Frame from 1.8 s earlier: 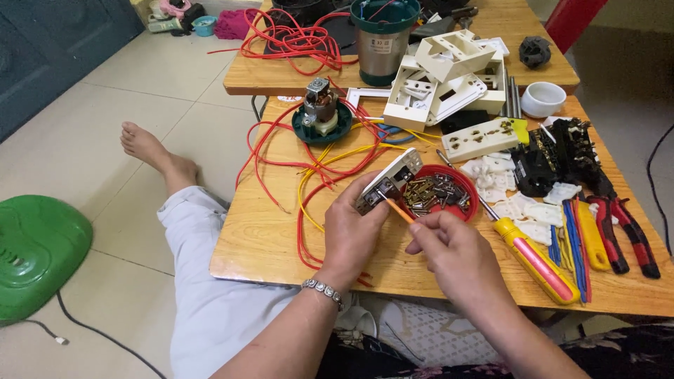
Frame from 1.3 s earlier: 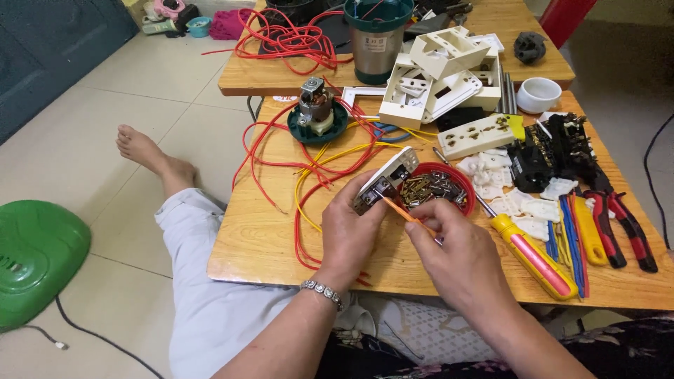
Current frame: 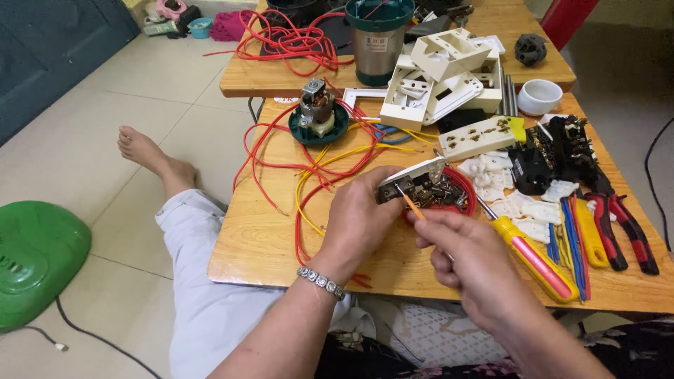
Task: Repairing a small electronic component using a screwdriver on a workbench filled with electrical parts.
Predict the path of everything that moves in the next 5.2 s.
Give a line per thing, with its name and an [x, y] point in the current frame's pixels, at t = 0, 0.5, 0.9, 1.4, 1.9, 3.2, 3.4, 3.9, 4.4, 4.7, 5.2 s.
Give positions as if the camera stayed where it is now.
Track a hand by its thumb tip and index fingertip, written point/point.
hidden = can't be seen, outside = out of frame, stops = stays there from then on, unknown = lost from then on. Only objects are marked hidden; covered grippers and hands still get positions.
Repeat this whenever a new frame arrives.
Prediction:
small orange screwdriver: [422, 218] [425, 225] [424, 218] [423, 218] [423, 220] [420, 213] [433, 231] [428, 225] [434, 234] [429, 226] [418, 212]
left hand: [396, 204]/[401, 177] [395, 205]/[398, 176] [397, 204]/[400, 176] [396, 203]/[400, 176] [397, 203]/[399, 174] [395, 203]/[398, 175] [395, 203]/[398, 175] [394, 204]/[399, 176] [395, 204]/[400, 175] [391, 202]/[397, 176] [387, 201]/[387, 172]
right hand: [424, 224]/[411, 220] [429, 221]/[419, 218] [424, 230]/[420, 215] [423, 228]/[424, 220] [422, 229]/[421, 224] [428, 219]/[421, 208] [436, 214]/[424, 224] [425, 219]/[421, 213] [438, 220]/[422, 222] [433, 214]/[417, 212] [426, 224]/[420, 210]

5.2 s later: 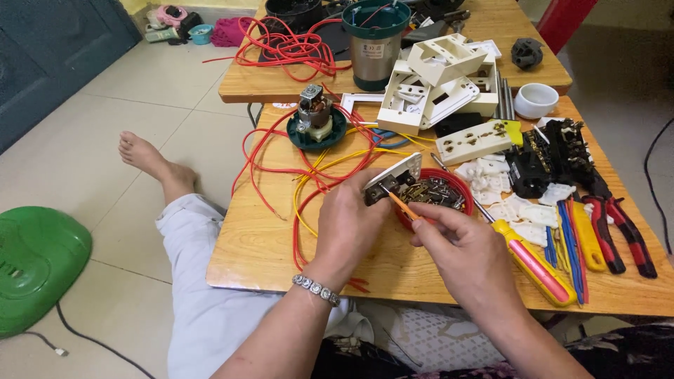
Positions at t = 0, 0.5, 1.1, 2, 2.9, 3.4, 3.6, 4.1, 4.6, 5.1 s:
white socket plate with dark modules: [393, 179] [395, 178] [382, 174] [386, 172] [389, 174] [368, 181] [389, 187] [405, 194] [351, 187] [354, 188]
small orange screwdriver: [413, 216] [416, 220] [428, 204] [420, 210] [417, 209] [444, 199] [455, 228] [461, 222] [412, 239] [452, 230]
left hand: [382, 205]/[381, 176] [384, 205]/[383, 177] [385, 200]/[369, 173] [395, 202]/[385, 169] [390, 205]/[386, 177] [365, 180]/[375, 175] [371, 176]/[395, 184] [391, 190]/[400, 165] [342, 182]/[318, 180] [343, 172]/[307, 178]
right hand: [420, 228]/[415, 213] [427, 218]/[422, 226] [439, 211]/[425, 198] [423, 223]/[415, 203] [425, 215]/[416, 210] [442, 215]/[444, 186] [447, 211]/[431, 206] [450, 220]/[442, 206] [405, 250]/[403, 260] [437, 245]/[441, 242]

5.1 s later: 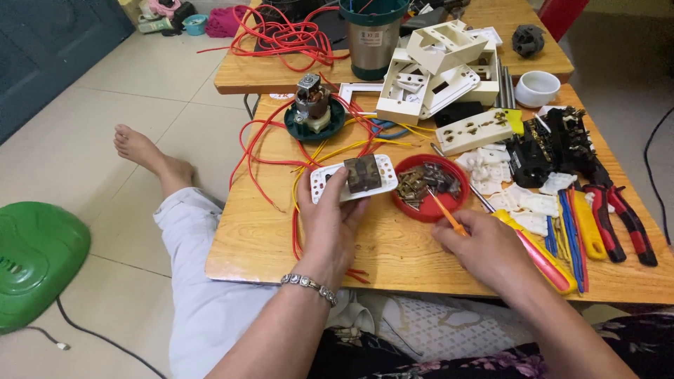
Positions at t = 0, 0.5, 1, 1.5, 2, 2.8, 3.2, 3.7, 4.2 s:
white socket plate with dark modules: [354, 179] [384, 189] stops
small orange screwdriver: [453, 221] [455, 207] [412, 209] [402, 216] [397, 212] [396, 219] [396, 217] [406, 222] [403, 222]
red bowl of screws: [430, 187] [409, 159] stops
left hand: [342, 163]/[306, 169] [340, 173]/[339, 172] [348, 178]/[355, 169] [356, 176]/[368, 171] [355, 179]/[364, 167] stops
right hand: [438, 236]/[442, 233] [454, 223]/[459, 207] [416, 228]/[410, 206] [411, 232]/[404, 223] [408, 223]/[397, 217] [405, 227]/[392, 218] [408, 227]/[393, 217] [404, 231]/[398, 213] [403, 233]/[400, 214]

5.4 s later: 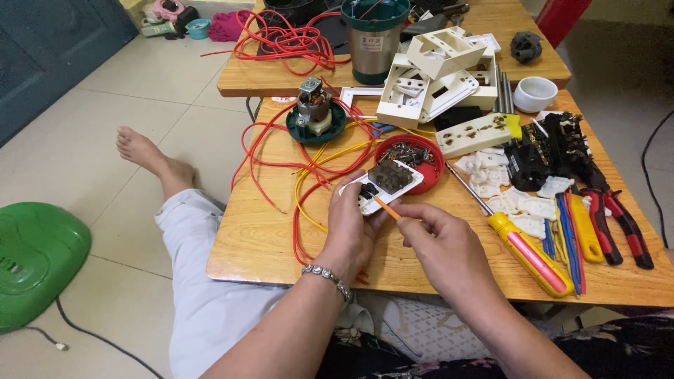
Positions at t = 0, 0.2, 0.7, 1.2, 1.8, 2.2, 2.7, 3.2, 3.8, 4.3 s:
right hand: [401, 227]/[393, 216] [406, 224]/[397, 215] [403, 231]/[395, 212] [403, 232]/[403, 224] [404, 233]/[400, 221] [406, 232]/[403, 219] [409, 234]/[401, 215] [410, 237]/[400, 214] [411, 230]/[396, 214] [413, 229]/[398, 216]

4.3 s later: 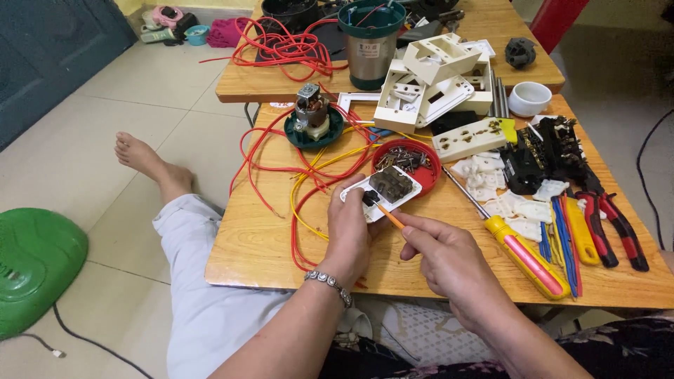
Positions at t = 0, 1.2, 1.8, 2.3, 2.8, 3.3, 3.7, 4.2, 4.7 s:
right hand: [410, 234]/[395, 221] [412, 235]/[397, 219] [412, 246]/[405, 231] [411, 234]/[401, 229] stops

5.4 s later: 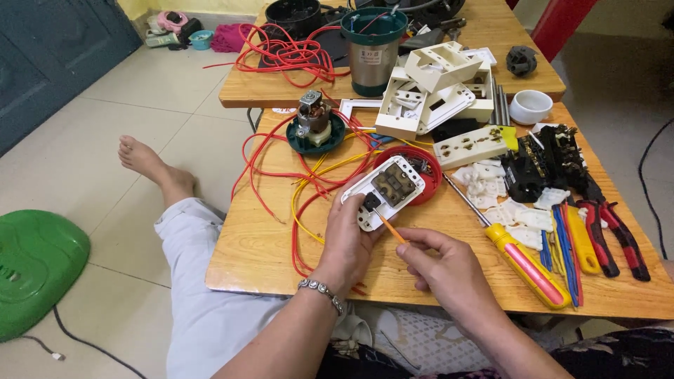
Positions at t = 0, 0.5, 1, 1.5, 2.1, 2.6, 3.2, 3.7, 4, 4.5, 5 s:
right hand: [403, 252]/[396, 240] [405, 251]/[399, 234] [405, 254]/[397, 240] [403, 254]/[398, 241] [407, 249]/[392, 243] [411, 249]/[396, 242] [404, 252]/[393, 241] [411, 241]/[398, 236] [408, 239]/[394, 241] [403, 231]/[384, 236] [407, 236]/[390, 240]

